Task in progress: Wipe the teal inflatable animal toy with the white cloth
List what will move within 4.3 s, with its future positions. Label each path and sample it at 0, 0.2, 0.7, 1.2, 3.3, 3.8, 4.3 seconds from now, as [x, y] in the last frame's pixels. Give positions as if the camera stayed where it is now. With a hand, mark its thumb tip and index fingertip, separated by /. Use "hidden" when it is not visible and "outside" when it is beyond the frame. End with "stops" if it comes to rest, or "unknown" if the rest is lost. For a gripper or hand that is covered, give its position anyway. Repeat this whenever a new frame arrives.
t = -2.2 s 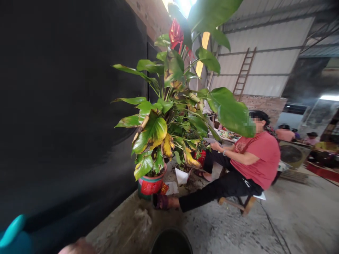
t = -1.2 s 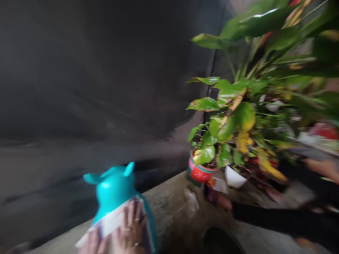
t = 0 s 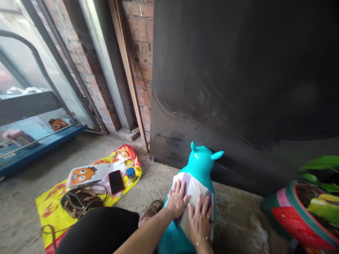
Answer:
white cloth with purple stripes: [192, 198] [191, 203] [191, 186] [187, 213] [183, 201] [186, 200] [186, 201]
left hand: [188, 196]/[184, 183] [187, 205]/[184, 190] [188, 178]/[184, 170] [185, 215]/[180, 199] [173, 199]/[168, 191] [175, 202]/[170, 191] [178, 208]/[175, 195]
right hand: [190, 206]/[198, 196] [185, 224]/[190, 208] [186, 190]/[189, 179] [182, 234]/[188, 216] [175, 211]/[173, 198] [180, 211]/[180, 196] [193, 199]/[201, 193]

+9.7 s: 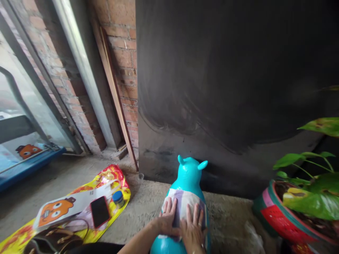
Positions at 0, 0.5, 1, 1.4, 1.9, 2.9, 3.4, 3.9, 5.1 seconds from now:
white cloth with purple stripes: [183, 208] [185, 222] [183, 217] [184, 223] [184, 216] [183, 214] [181, 206] [182, 224] [177, 214]
left hand: [183, 241]/[174, 201] outside/[178, 207] outside/[176, 204] [178, 253]/[174, 209] outside/[177, 204] outside/[183, 211] [177, 246]/[175, 202] outside/[177, 210] unknown
right hand: [184, 219]/[187, 207] [183, 235]/[188, 220] [181, 227]/[182, 210] [189, 231]/[188, 211] [185, 227]/[190, 215] unknown

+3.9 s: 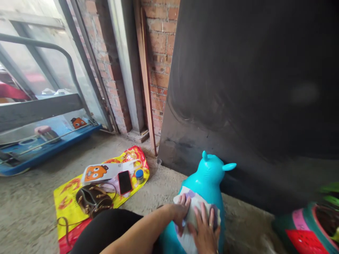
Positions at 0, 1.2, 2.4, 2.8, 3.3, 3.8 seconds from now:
white cloth with purple stripes: [196, 214] [192, 204] [196, 230] [197, 221] [201, 224] [203, 208]
right hand: [191, 222]/[195, 208] [182, 207]/[182, 196] outside/[203, 241] [200, 215]/[209, 208] [198, 237]/[210, 237] [209, 204]/[215, 201]

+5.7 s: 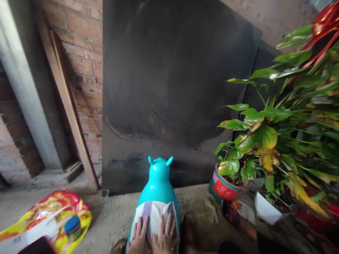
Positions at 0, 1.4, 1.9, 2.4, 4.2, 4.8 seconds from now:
white cloth with purple stripes: [155, 220] [154, 220] [151, 212] [151, 231] [159, 222] [159, 203]
left hand: [149, 251]/[145, 222] [151, 238]/[146, 222] [148, 230]/[142, 224] [145, 251]/[138, 240] [149, 242]/[152, 223] [165, 220]/[156, 196]
right hand: [149, 233]/[162, 216] [153, 221]/[153, 209] [145, 218]/[141, 210] unknown

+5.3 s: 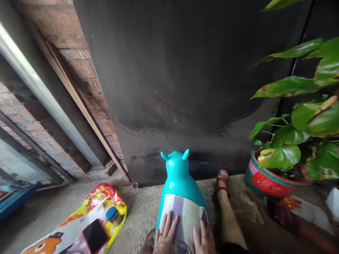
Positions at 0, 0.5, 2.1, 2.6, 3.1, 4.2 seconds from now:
white cloth with purple stripes: [183, 220] [184, 226] [180, 211] [180, 202] [181, 211] [180, 216]
left hand: outside/[175, 218] [182, 218]/[189, 203] [178, 223]/[173, 206] [179, 213]/[173, 197] [178, 216]/[173, 203] [171, 219]/[169, 207]
right hand: [196, 229]/[198, 220] [198, 223]/[194, 224] [186, 211]/[187, 198] [183, 202]/[185, 191] [183, 217]/[185, 204] [179, 225]/[179, 208]

